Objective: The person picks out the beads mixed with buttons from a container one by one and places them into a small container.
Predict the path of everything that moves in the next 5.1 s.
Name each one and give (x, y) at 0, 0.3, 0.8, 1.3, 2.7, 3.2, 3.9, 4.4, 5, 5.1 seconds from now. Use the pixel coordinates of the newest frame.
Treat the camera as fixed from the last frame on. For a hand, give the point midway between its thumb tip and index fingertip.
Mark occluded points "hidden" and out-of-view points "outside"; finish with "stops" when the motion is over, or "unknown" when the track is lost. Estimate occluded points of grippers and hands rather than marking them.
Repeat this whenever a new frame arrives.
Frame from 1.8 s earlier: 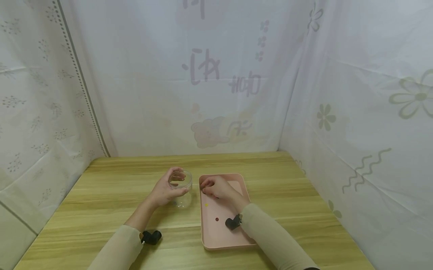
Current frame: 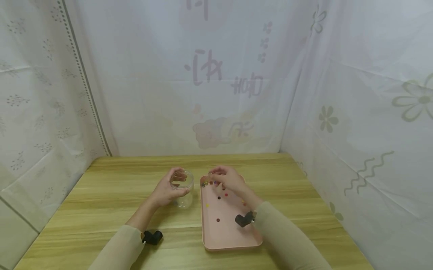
pale translucent bead: (210, 175) (210, 172) (208, 166) (201, 162) (184, 176) hidden hidden hidden hidden hidden
right hand: (217, 175) (217, 172) (215, 166) (208, 163) (191, 175) (193, 172) (210, 164) (219, 168) (226, 173) (225, 175)

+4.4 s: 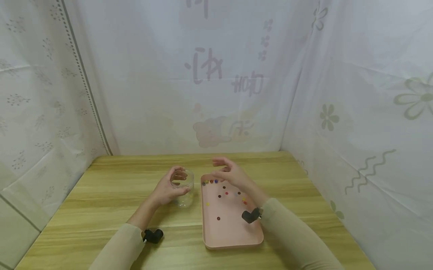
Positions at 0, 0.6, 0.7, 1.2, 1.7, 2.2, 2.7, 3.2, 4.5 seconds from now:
right hand: (219, 167) (226, 172) (226, 174) (216, 182) (213, 184) (213, 186) (212, 190) (211, 192) (214, 184)

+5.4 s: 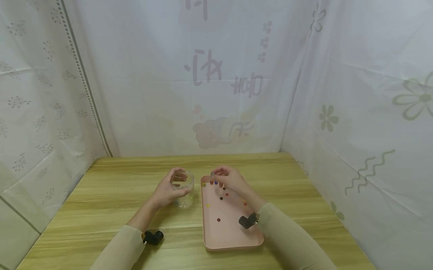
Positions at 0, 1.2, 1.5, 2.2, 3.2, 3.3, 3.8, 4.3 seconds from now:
gray bead: (212, 174) (200, 163) (196, 164) (184, 171) hidden hidden hidden hidden
right hand: (219, 175) (207, 164) (202, 166) (193, 171) (199, 166) (202, 164) (211, 162) (215, 171)

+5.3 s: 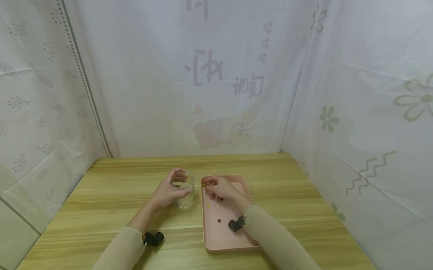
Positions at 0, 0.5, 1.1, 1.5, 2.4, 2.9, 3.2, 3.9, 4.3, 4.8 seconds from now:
yellow bead: (204, 185) (204, 189) (204, 191) (204, 191) (207, 177) (210, 172) (208, 168) (200, 164) (193, 166) (186, 170)
right hand: (211, 186) (213, 190) (212, 193) (211, 192) (215, 178) (216, 173) (215, 169) (206, 164) (199, 166) (194, 171)

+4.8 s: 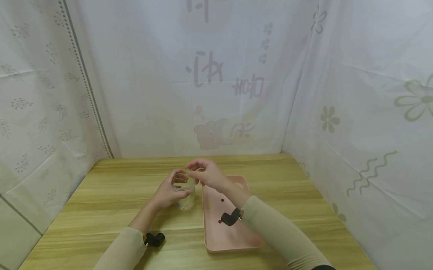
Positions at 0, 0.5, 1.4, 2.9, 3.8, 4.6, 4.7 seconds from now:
yellow bead: (187, 171) (185, 174) hidden (191, 198) stops
right hand: (194, 171) (191, 174) (193, 172) (221, 173) (229, 186) (222, 186) (221, 186)

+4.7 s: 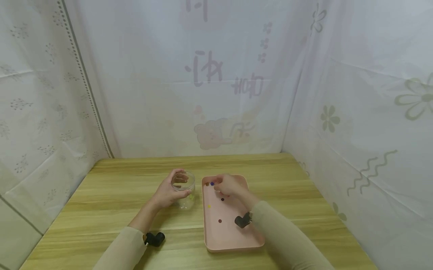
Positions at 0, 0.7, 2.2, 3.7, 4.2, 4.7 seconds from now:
blue bead: (212, 184) (210, 184) (210, 184) (207, 171) (202, 166) (195, 165)
right hand: (221, 186) (219, 187) (217, 186) (213, 173) (209, 168) (202, 168)

